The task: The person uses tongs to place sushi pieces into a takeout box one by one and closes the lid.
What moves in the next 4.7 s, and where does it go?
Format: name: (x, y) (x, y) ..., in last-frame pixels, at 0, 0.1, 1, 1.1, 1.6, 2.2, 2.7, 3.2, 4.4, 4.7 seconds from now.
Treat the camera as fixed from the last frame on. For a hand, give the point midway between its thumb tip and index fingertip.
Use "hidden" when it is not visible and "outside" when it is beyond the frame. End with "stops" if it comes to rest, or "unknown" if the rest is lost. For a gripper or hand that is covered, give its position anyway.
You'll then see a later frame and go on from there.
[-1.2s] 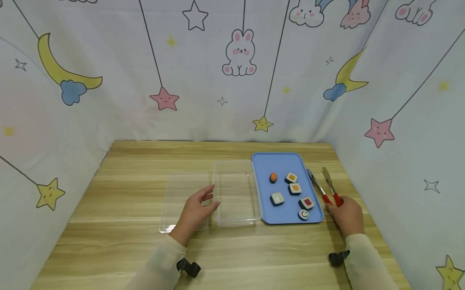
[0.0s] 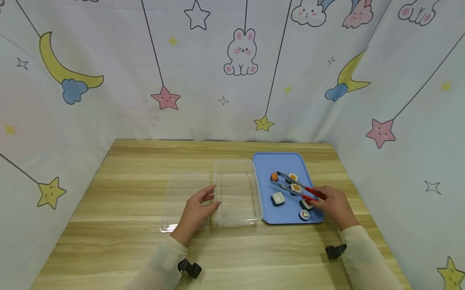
metal tongs with red handles: (302, 189) (302, 190) (301, 186) (301, 183) (276, 175) (249, 176) (246, 176) (249, 174) (317, 188) (316, 187)
small orange-topped oval sushi: (274, 177) (274, 177) (273, 172) (271, 168) (245, 163) (221, 173) (219, 176) stops
right hand: (304, 195) (304, 195) (303, 193) (304, 190) (280, 181) (254, 179) (249, 179) (253, 177) (320, 194) (319, 193)

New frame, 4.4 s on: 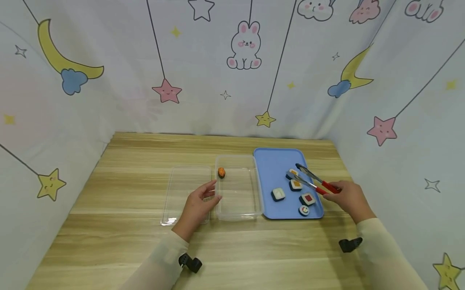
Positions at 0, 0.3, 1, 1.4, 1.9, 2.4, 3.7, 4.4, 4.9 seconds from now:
metal tongs with red handles: (318, 184) (316, 184) (316, 184) (312, 175) (286, 166) (259, 170) (258, 168) (319, 190) (322, 196)
square sushi with orange center: (292, 174) (292, 174) (291, 173) (285, 164) (257, 157) (233, 169) (233, 173) stops
right hand: (320, 190) (319, 189) (318, 187) (314, 180) (291, 171) (262, 173) (262, 171) (320, 194) (324, 202)

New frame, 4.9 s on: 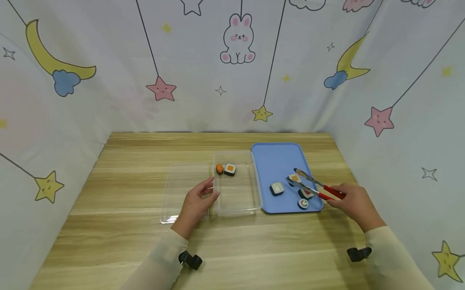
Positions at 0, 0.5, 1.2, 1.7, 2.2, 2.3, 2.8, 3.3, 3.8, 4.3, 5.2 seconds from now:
metal tongs with red handles: (320, 189) (320, 190) (319, 189) (320, 187) (309, 170) (303, 168) (268, 168) (250, 175) (249, 177) (249, 177) (288, 169)
square sushi with orange center: (294, 180) (294, 180) (294, 179) (293, 176) (281, 158) (275, 156) (238, 162) (223, 175) (223, 178) stops
right hand: (322, 195) (324, 194) (322, 192) (322, 191) (312, 176) (306, 173) (272, 173) (253, 178) (251, 180) (250, 181) (292, 174)

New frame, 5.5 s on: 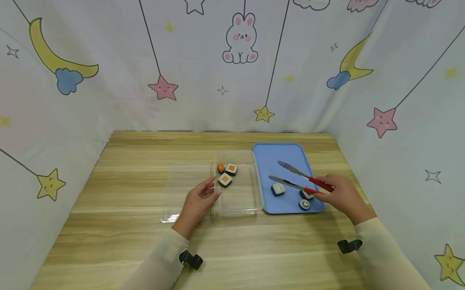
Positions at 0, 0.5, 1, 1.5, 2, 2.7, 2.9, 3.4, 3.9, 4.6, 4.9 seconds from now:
metal tongs with red handles: (305, 183) (308, 197) (307, 198) (308, 197) (309, 193) (299, 175) (287, 173) (269, 172) (263, 173) (265, 168) (284, 166)
square sushi with pale center: (278, 188) (278, 188) (278, 188) (279, 189) (280, 183) (268, 164) (256, 164) (240, 172) (238, 180) stops
right hand: (308, 187) (311, 200) (310, 201) (311, 201) (312, 196) (302, 179) (290, 176) (272, 175) (266, 175) (269, 170) (288, 169)

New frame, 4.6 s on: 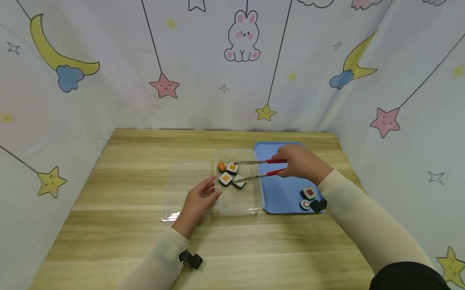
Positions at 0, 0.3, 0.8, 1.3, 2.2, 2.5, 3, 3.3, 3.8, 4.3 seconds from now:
metal tongs with red handles: (266, 168) (286, 165) (319, 184) (338, 199) (338, 203) (334, 200) (330, 195) (326, 186) (304, 168) (273, 167)
square sushi with red center: (308, 193) (308, 193) (308, 193) (308, 193) (309, 192) (305, 189) (302, 185) (298, 174) (274, 158) (243, 161)
right hand: (270, 170) (289, 168) (323, 186) (341, 203) (341, 206) (337, 204) (337, 199) (334, 190) (310, 172) (279, 170)

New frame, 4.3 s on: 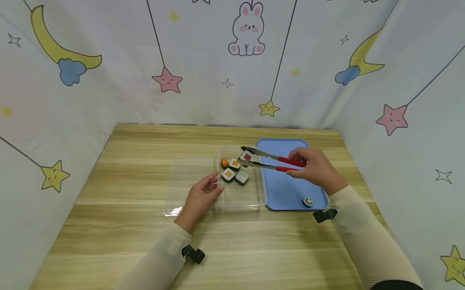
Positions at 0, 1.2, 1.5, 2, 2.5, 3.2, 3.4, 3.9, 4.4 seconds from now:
metal tongs with red handles: (277, 164) (255, 181) (260, 179) (301, 178) (339, 206) (342, 213) (342, 210) (308, 185) (278, 182)
square sushi with red center: (246, 158) (231, 191) stops
round smiley-face sushi: (307, 201) (307, 201) (307, 201) (307, 201) (307, 201) (309, 199) (308, 196) (273, 173) (246, 185)
right hand: (283, 167) (260, 182) (265, 179) (305, 182) (340, 209) (345, 216) (344, 213) (312, 188) (281, 184)

